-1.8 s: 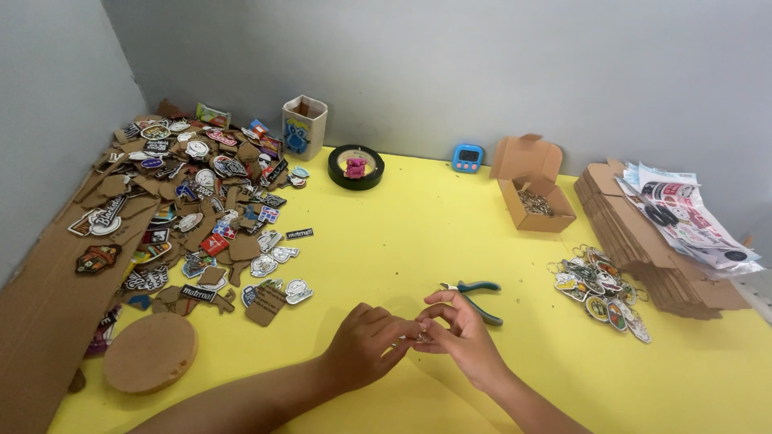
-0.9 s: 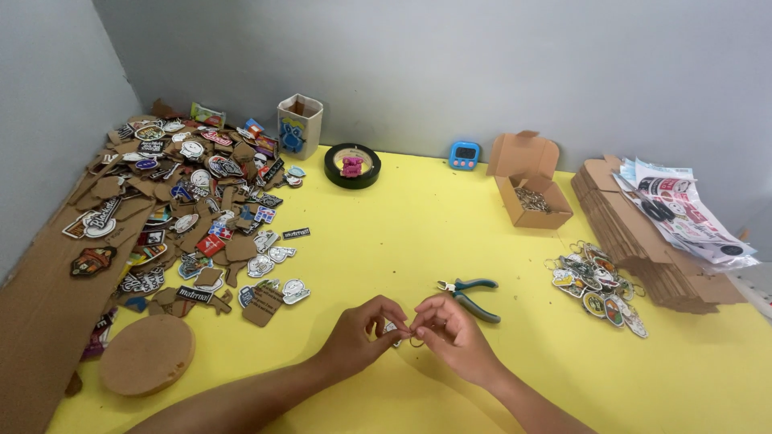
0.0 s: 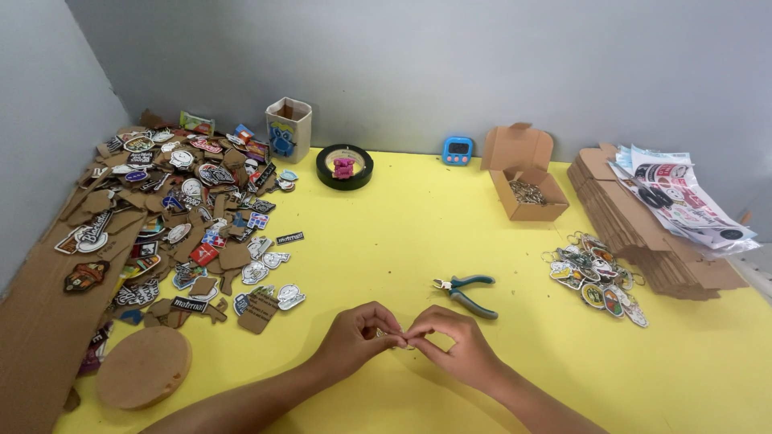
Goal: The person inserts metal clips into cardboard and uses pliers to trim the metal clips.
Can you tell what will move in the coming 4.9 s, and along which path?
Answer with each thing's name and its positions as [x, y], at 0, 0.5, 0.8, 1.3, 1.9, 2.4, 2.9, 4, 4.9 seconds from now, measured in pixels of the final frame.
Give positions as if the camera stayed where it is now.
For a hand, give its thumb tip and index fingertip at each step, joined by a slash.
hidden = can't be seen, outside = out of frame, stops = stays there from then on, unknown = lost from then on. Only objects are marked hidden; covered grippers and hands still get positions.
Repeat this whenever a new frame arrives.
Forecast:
teal-handled pliers: [462, 289] [462, 289] [462, 289] [462, 289] [462, 289] [462, 289] [445, 296] [428, 317] [428, 325]
metal key ring with chain: [408, 344] [406, 339] [405, 340] [400, 328] [407, 327] [395, 323] [381, 296] [399, 305] [403, 315]
left hand: [405, 341]/[395, 334] [409, 339]/[406, 325] [406, 334]/[403, 339] [399, 329]/[401, 330] [402, 329]/[400, 333] [394, 318]/[391, 325] [382, 295]/[378, 304] [397, 306]/[396, 315] [397, 315]/[409, 329]
right hand: [408, 340]/[403, 338] [414, 332]/[411, 334] [411, 326]/[411, 329] [409, 322]/[408, 324] [414, 321]/[411, 323] [414, 324]/[410, 313] [446, 310]/[444, 284] [421, 328]/[423, 314] [423, 335]/[426, 317]

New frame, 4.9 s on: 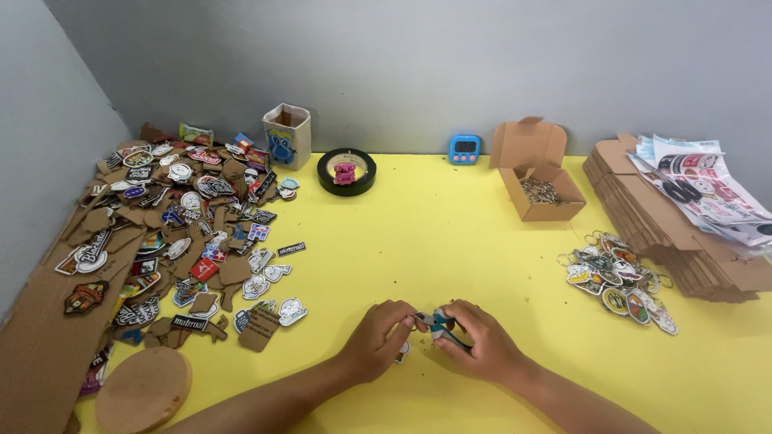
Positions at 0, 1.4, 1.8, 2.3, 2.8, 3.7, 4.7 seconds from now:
teal-handled pliers: [443, 328] [440, 332] [440, 332] [444, 336] [468, 285] [484, 280] [484, 280]
metal key ring with chain: [416, 318] [412, 323] [412, 326] [413, 335] [417, 338] [428, 344] [426, 341]
left hand: [410, 318]/[423, 332] [405, 323]/[410, 342] [406, 325]/[399, 344] [410, 331]/[401, 355] [407, 331]/[411, 352] [421, 347]/[422, 363] [427, 333]/[399, 318]
right hand: [438, 338]/[441, 319] [434, 340]/[438, 324] [434, 343]/[439, 323] [437, 344]/[444, 320] [463, 300]/[472, 275] [429, 345]/[431, 339] [431, 335]/[428, 336]

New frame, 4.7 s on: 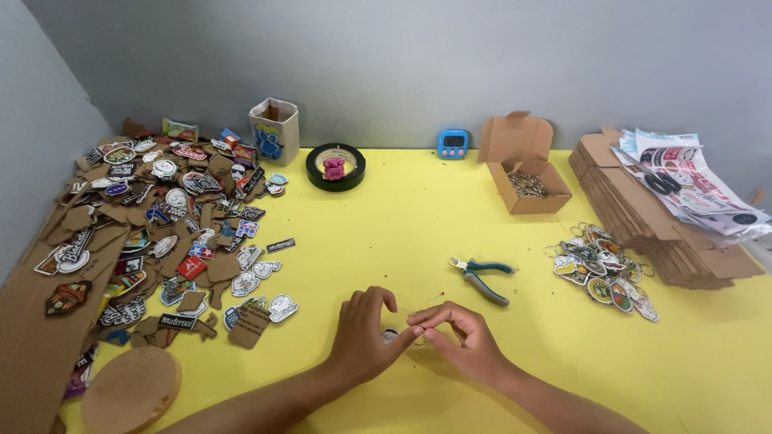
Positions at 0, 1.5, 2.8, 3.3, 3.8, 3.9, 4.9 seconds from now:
metal key ring with chain: [419, 336] [414, 335] [408, 338] [408, 338] [405, 341] stops
left hand: [419, 328]/[391, 313] [398, 350]/[395, 337] [400, 345]/[399, 345] [400, 344]/[393, 346] stops
right hand: [424, 330]/[421, 331] [416, 337]/[416, 335] [409, 337]/[410, 336] [409, 336]/[413, 340] [407, 339]/[409, 340] stops

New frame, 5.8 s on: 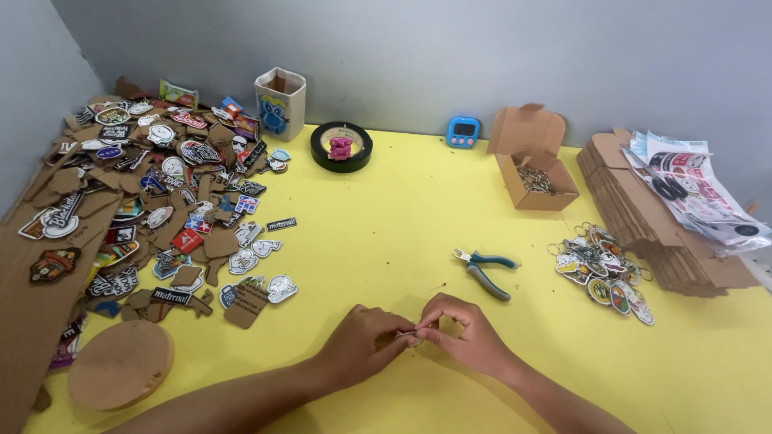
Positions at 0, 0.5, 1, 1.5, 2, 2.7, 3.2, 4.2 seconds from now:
teal-handled pliers: [481, 265] [481, 265] [481, 265] [482, 260] [441, 325] stops
small white cardboard charm: [408, 336] [407, 343] [394, 331] stops
left hand: [414, 339]/[418, 337] [418, 341]/[415, 347] [411, 332]/[413, 336] [405, 328]/[411, 325] stops
right hand: [416, 331]/[418, 332] [415, 335]/[417, 335] [437, 307]/[437, 294] [478, 269]/[482, 247] [431, 349]/[435, 310] stops

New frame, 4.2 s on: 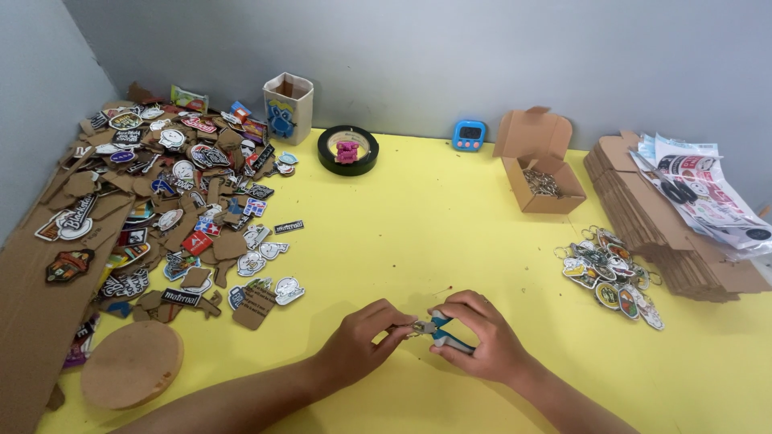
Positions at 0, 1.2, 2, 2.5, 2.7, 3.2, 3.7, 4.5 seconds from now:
teal-handled pliers: [442, 332] [439, 332] [442, 328] [482, 274] stops
small white cardboard charm: [401, 328] [399, 329] [400, 327] [398, 316] [400, 314] [410, 325] [449, 305] [606, 266]
metal key ring with chain: [414, 332] [413, 334] [414, 334] [415, 325] [417, 323] [433, 319] [461, 292] hidden
left hand: [407, 328]/[413, 321] [408, 329]/[413, 327] [411, 328]/[413, 327] [407, 314]/[410, 320] [407, 312]/[407, 319] [417, 324]/[420, 328] [417, 335]/[423, 332] [375, 276]/[381, 269]
right hand: [431, 347]/[434, 313] [426, 345]/[429, 314] [432, 343]/[433, 307] [475, 286]/[483, 257] [454, 310]/[450, 309] [440, 321]/[439, 321] [472, 280]/[474, 290] [618, 250]/[616, 254]

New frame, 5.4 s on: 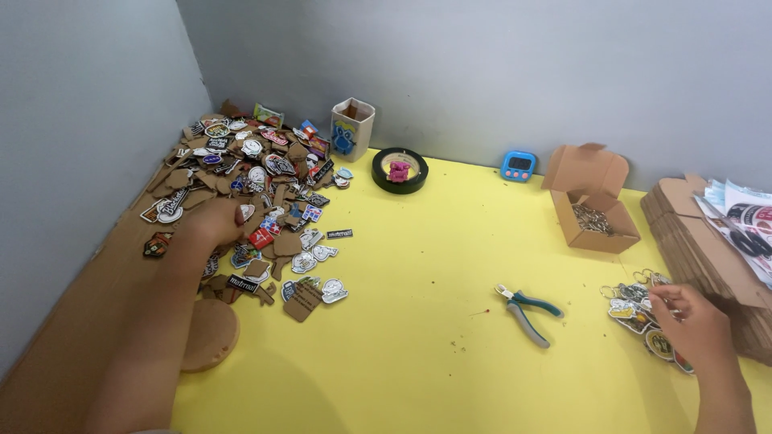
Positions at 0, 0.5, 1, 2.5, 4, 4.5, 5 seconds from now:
yellow, orange and black cardboard charm: hidden hidden hidden [479, 345] [465, 318] stops
red-headed pin: [482, 312] [482, 312] [482, 312] [482, 312] [496, 314] [494, 324] [497, 331]
left hand: [243, 235]/[242, 228] [220, 239]/[213, 206] [217, 238]/[218, 242] [457, 364]/[466, 358] [453, 314]/[452, 304] [458, 308]/[454, 308] [462, 309]/[454, 311]
right hand: [652, 300]/[650, 297] [651, 299]/[649, 296] [653, 299]/[650, 296] [489, 336]/[477, 335] [500, 319]/[498, 311] [495, 326]/[489, 317] [499, 329]/[496, 326]

